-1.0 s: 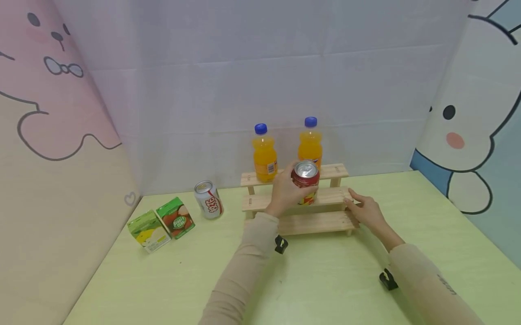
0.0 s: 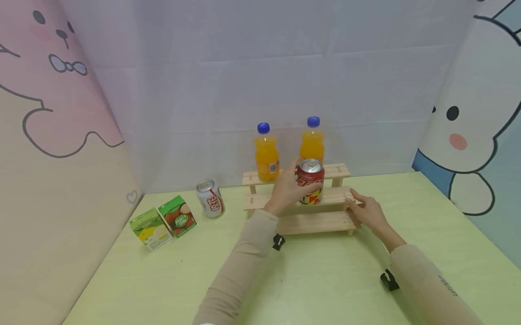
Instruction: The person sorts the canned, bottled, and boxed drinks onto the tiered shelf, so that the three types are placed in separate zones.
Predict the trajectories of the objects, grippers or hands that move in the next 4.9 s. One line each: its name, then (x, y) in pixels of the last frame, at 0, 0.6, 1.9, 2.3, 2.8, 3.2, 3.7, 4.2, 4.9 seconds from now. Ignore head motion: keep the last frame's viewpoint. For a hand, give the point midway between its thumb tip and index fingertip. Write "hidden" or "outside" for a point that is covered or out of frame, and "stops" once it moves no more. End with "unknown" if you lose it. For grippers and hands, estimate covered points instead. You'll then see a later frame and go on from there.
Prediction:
left hand: (311, 170) (298, 176) (270, 197) (257, 201) (242, 207) (223, 203) (209, 194) (207, 187) (209, 186)

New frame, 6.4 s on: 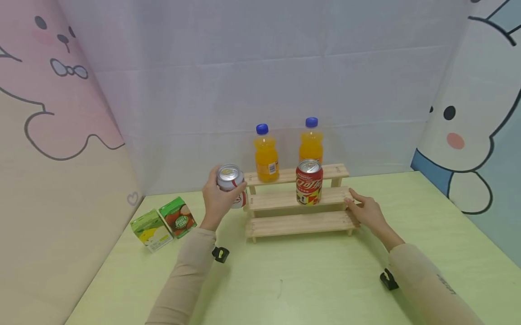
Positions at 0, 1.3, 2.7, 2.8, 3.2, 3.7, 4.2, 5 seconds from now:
silver diet cola can: (232, 186) (262, 187) (269, 186) stops
left hand: (233, 174) (265, 174) (272, 173) (272, 173) (271, 172) (264, 178) (253, 189) (229, 201)

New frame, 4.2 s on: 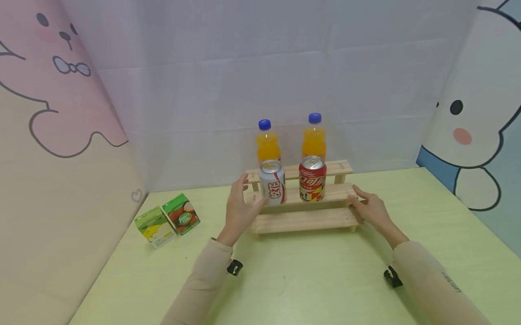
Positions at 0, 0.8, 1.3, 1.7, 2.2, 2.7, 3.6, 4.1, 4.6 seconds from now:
left hand: (256, 186) (232, 198) (218, 203) (204, 204) (187, 205) (173, 204) (173, 205) (179, 207) (185, 212)

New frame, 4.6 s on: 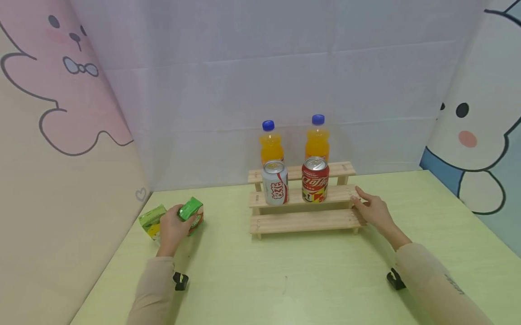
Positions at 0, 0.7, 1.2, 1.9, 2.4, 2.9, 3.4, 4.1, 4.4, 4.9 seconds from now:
green and red juice box: (192, 215) (197, 212) (201, 212) (207, 212) (215, 213) (222, 215) (230, 217) (247, 216) (254, 216) (262, 216)
left hand: (188, 211) (192, 205) (196, 205) (202, 205) (210, 206) (218, 208) (227, 209) (245, 210) (252, 210) (262, 210)

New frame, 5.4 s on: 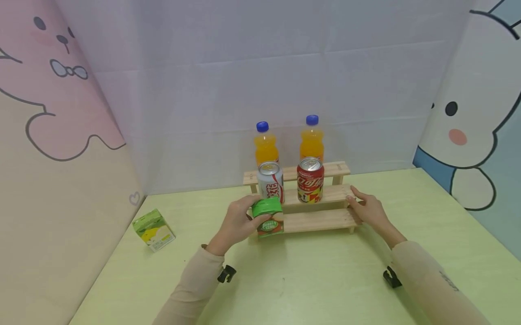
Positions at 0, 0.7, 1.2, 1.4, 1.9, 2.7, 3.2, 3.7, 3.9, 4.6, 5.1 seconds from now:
green and red juice box: (268, 218) (282, 213) (293, 211) (296, 209) (305, 207) (319, 209) stops
left hand: (267, 210) (280, 208) (292, 204) (295, 202) (304, 201) (319, 204) (323, 203) (322, 199) (318, 200) (310, 212) (299, 215)

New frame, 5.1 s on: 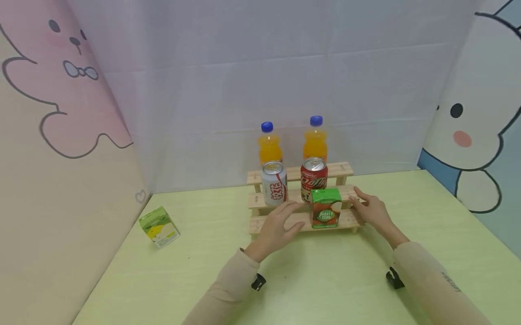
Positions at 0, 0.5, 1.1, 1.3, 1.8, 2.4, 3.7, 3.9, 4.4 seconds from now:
left hand: (302, 214) (288, 217) (269, 216) (262, 215) (241, 209) (217, 206) (163, 207) (156, 207) (146, 211)

